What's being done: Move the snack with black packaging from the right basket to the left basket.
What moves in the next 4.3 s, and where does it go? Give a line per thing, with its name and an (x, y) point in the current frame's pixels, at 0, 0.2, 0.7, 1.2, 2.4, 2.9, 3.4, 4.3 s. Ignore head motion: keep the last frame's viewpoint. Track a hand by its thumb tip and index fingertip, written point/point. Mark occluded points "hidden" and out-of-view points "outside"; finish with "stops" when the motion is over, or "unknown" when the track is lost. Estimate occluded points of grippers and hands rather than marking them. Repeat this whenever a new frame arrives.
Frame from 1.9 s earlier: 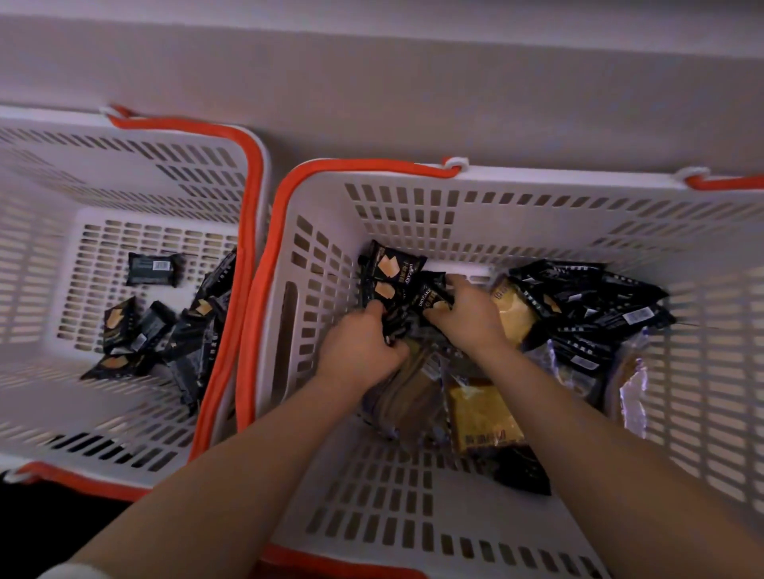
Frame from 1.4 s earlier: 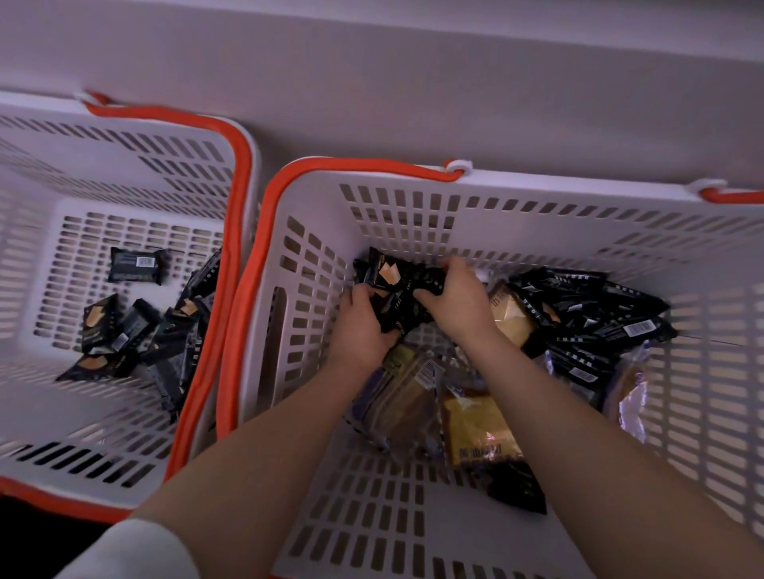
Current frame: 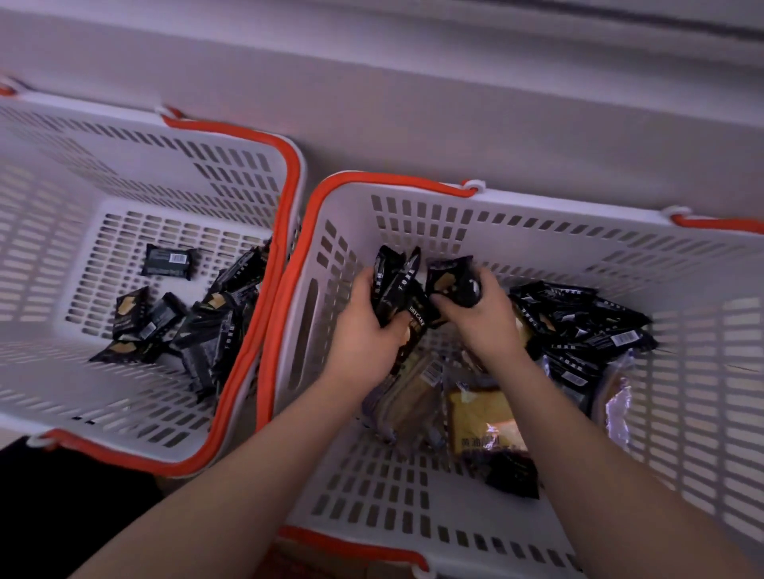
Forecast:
bunch of black snack packets: (396, 293) (335, 290) (93, 348) (152, 379) hidden hidden hidden hidden
bunch of black snack packets: (454, 282) (431, 248) (182, 302) (197, 314) hidden hidden hidden hidden
bunch of black snack packets: hidden hidden (374, 324) (374, 324) (394, 293) (390, 292) (403, 297) (488, 345)
bunch of black snack packets: (575, 325) (575, 325) (575, 325) (575, 325) (575, 325) (560, 316) (568, 327) (587, 340)
left hand: (403, 311)/(383, 263) (365, 305)/(332, 238) (150, 360)/(140, 335) (300, 388)/(309, 336) (431, 311)/(408, 304) (418, 293)/(389, 302) (418, 313)/(396, 279) (523, 373)/(502, 328)
right hand: (430, 295)/(448, 268) (397, 265)/(418, 240) (132, 341)/(195, 294) (367, 369)/(361, 354) (539, 349)/(544, 326) (522, 329)/(552, 286) (516, 357)/(527, 307) (537, 314)/(543, 314)

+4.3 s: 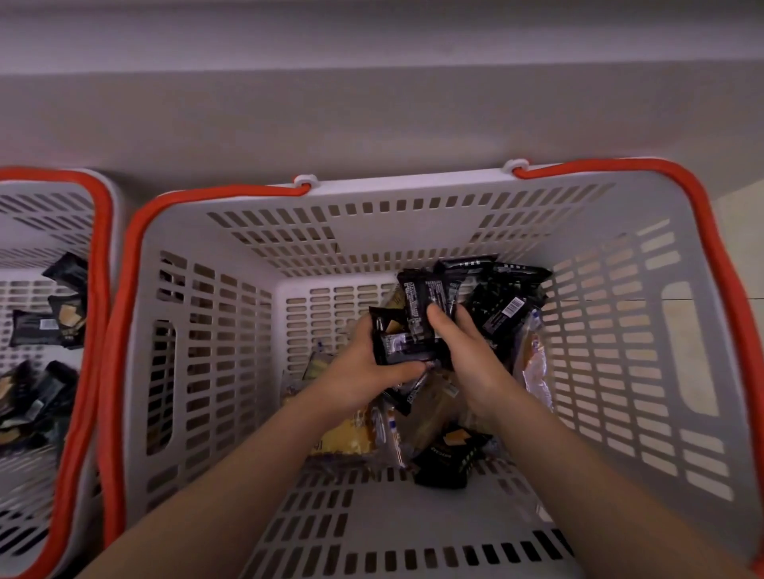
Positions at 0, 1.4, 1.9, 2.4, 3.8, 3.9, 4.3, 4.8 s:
bunch of black snack packets: (402, 337) (376, 317) (292, 318) (20, 387) hidden hidden hidden hidden
bunch of black snack packets: (489, 310) (494, 306) (366, 291) outside hidden hidden hidden hidden
bunch of black snack packets: (449, 456) (449, 456) (449, 456) hidden (471, 452) (464, 444) (466, 418) (373, 329)
bunch of black snack packets: (511, 422) (511, 422) (511, 422) hidden (514, 421) (513, 424) (509, 424) (493, 327)
left hand: (426, 363)/(402, 319) (406, 335)/(365, 278) (300, 340)/(239, 287) outside (483, 471)/(468, 425) (469, 452)/(461, 416) (471, 426)/(466, 392) (377, 302)/(371, 308)
right hand: (429, 298)/(450, 292) (487, 356)/(492, 307) (401, 275)/(403, 259) outside/(25, 395) (516, 418)/(486, 373) (513, 439)/(486, 381) (499, 422)/(482, 379) (479, 303)/(505, 291)

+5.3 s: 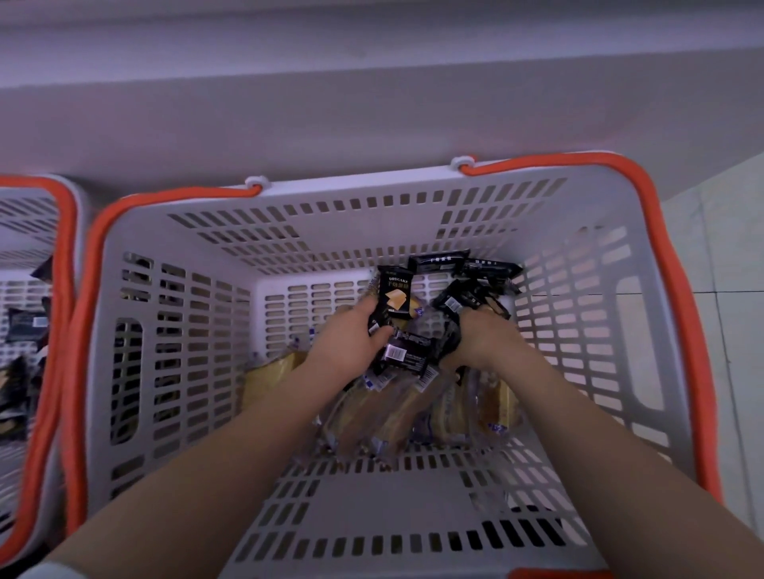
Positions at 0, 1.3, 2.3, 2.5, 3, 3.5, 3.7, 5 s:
bunch of black snack packets: (392, 340) (39, 402) hidden hidden hidden hidden hidden hidden
bunch of black snack packets: (466, 316) outside hidden hidden hidden hidden hidden hidden
bunch of black snack packets: (395, 293) (395, 293) (398, 282) (407, 285) (449, 275) (437, 282) (416, 276) outside
bunch of black snack packets: (489, 273) (489, 273) (468, 298) (465, 299) (500, 299) (478, 296) (450, 313) outside
left hand: (388, 320)/(380, 295) (49, 429)/(40, 388) (398, 278)/(381, 268) (412, 279)/(377, 271) (452, 293)/(450, 268) (412, 300)/(423, 278) (388, 288)/(399, 266) outside
right hand: (436, 367)/(457, 336) outside (471, 287)/(488, 248) (454, 309)/(487, 270) (482, 316)/(513, 296) (465, 303)/(481, 294) (441, 327)/(465, 321) outside

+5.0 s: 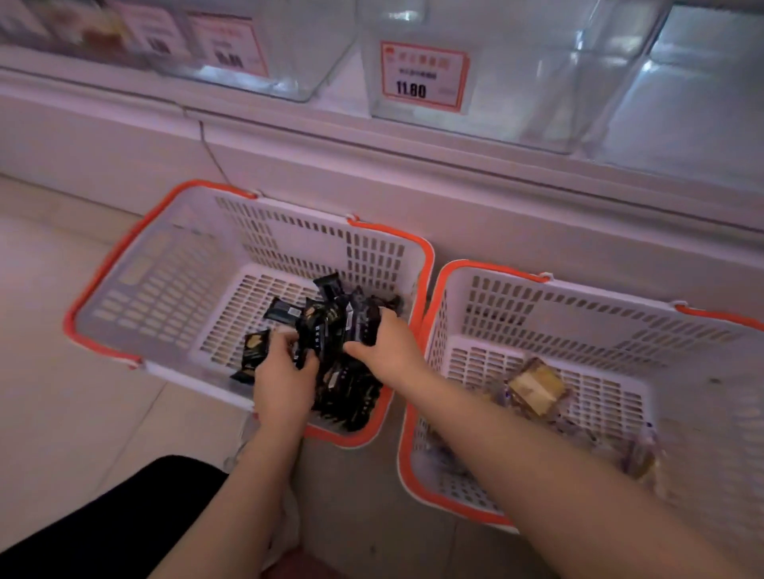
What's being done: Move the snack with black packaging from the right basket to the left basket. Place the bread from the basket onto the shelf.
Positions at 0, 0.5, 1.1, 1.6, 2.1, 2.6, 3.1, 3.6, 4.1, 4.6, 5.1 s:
bunch of black snack packets: (313, 331) (328, 339) hidden hidden hidden hidden hidden hidden hidden hidden hidden
bunch of black snack packets: (359, 322) (373, 345) hidden hidden hidden hidden hidden hidden hidden hidden hidden
wrapped bread slice: (645, 463) (645, 463) (645, 463) (645, 463) (645, 463) (645, 463) (645, 463) (645, 463) (653, 481) (619, 474) (595, 457)
wrapped bread slice: (537, 388) (537, 388) (535, 384) (518, 341) stops
wrapped bread slice: (463, 405) (463, 405) (464, 409) (484, 356) (463, 352) stops
bunch of wrapped bread slices: (527, 471) (527, 471) (527, 471) (527, 471) (513, 455) (512, 446) (509, 434) (500, 430) (494, 430) (480, 425) (480, 421)
left hand: (307, 351)/(295, 339) (441, 370)/(446, 344) (487, 424)/(491, 381) (512, 379)/(508, 371) (486, 411)/(488, 400) (459, 381)/(461, 372) (566, 484)/(571, 474) (585, 452)/(556, 424) (563, 430)/(550, 414) (537, 426)/(524, 399) (534, 425)/(519, 399)
right hand: (342, 342)/(368, 316) (505, 383)/(499, 364) (540, 387)/(540, 400) (527, 365)/(520, 358) (525, 437)/(528, 445) (577, 438)/(596, 446) (576, 405)/(561, 411) (583, 439)/(614, 455) (636, 443)/(652, 431) (609, 448)/(606, 441) (588, 420)/(613, 434)

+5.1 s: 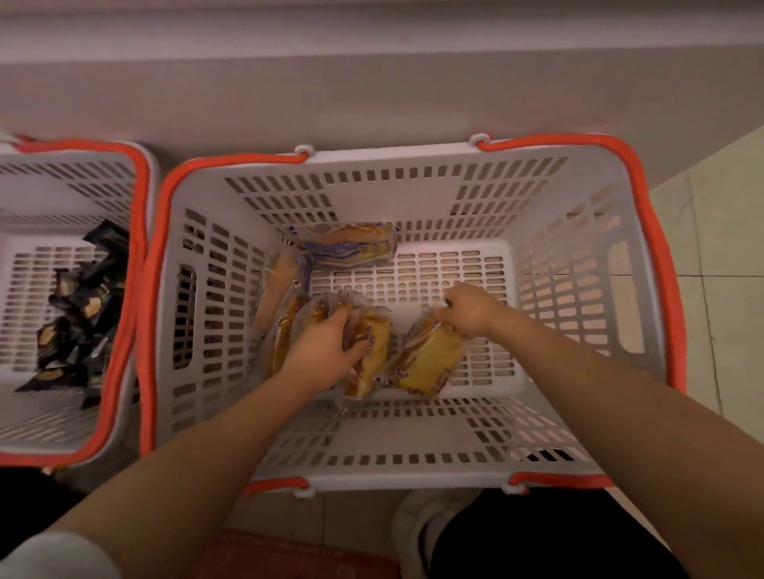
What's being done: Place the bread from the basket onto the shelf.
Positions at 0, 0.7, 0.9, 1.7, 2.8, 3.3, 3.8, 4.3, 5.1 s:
white basket with orange handles: (62, 298) (29, 286) (25, 286) outside outside stops
wrapped bread slice: (429, 355) (385, 349) (385, 349) (385, 349) (385, 349) (385, 349) (385, 349) (385, 349) (399, 335)
bunch of wrapped bread slices: (328, 344) (299, 339) stops
left hand: (368, 337)/(356, 311) (129, 440)/(111, 391) (113, 439)/(99, 421) outside (250, 441)/(268, 377) unknown
right hand: (431, 312)/(453, 321) (98, 361)/(88, 383) (110, 355)/(146, 381) (34, 335)/(37, 316) (315, 411)/(326, 368) outside unknown

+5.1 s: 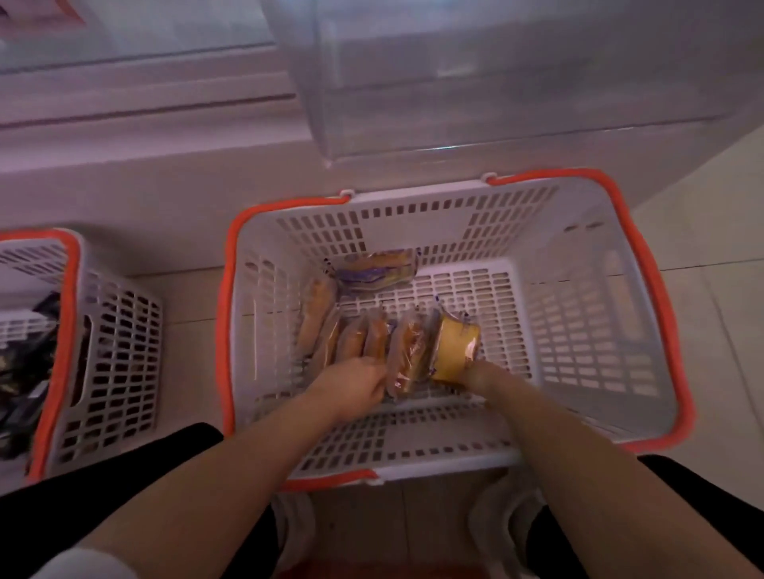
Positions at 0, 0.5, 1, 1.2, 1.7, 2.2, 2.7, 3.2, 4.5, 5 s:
wrapped bread slice: (454, 349) (456, 321) (484, 258) (467, 282) (463, 207) (501, 8) outside outside outside outside
bunch of wrapped bread slices: (370, 349) (371, 347) (396, 357) stops
left hand: (387, 380)/(387, 382) (400, 347)/(406, 347) (471, 297)/(482, 272) (454, 324)/(478, 261) (447, 243)/(521, 88) unknown
right hand: (433, 373)/(445, 377) (473, 333)/(476, 348) (570, 286)/(609, 227) (644, 227)/(646, 146) (676, 88)/(633, 71) unknown

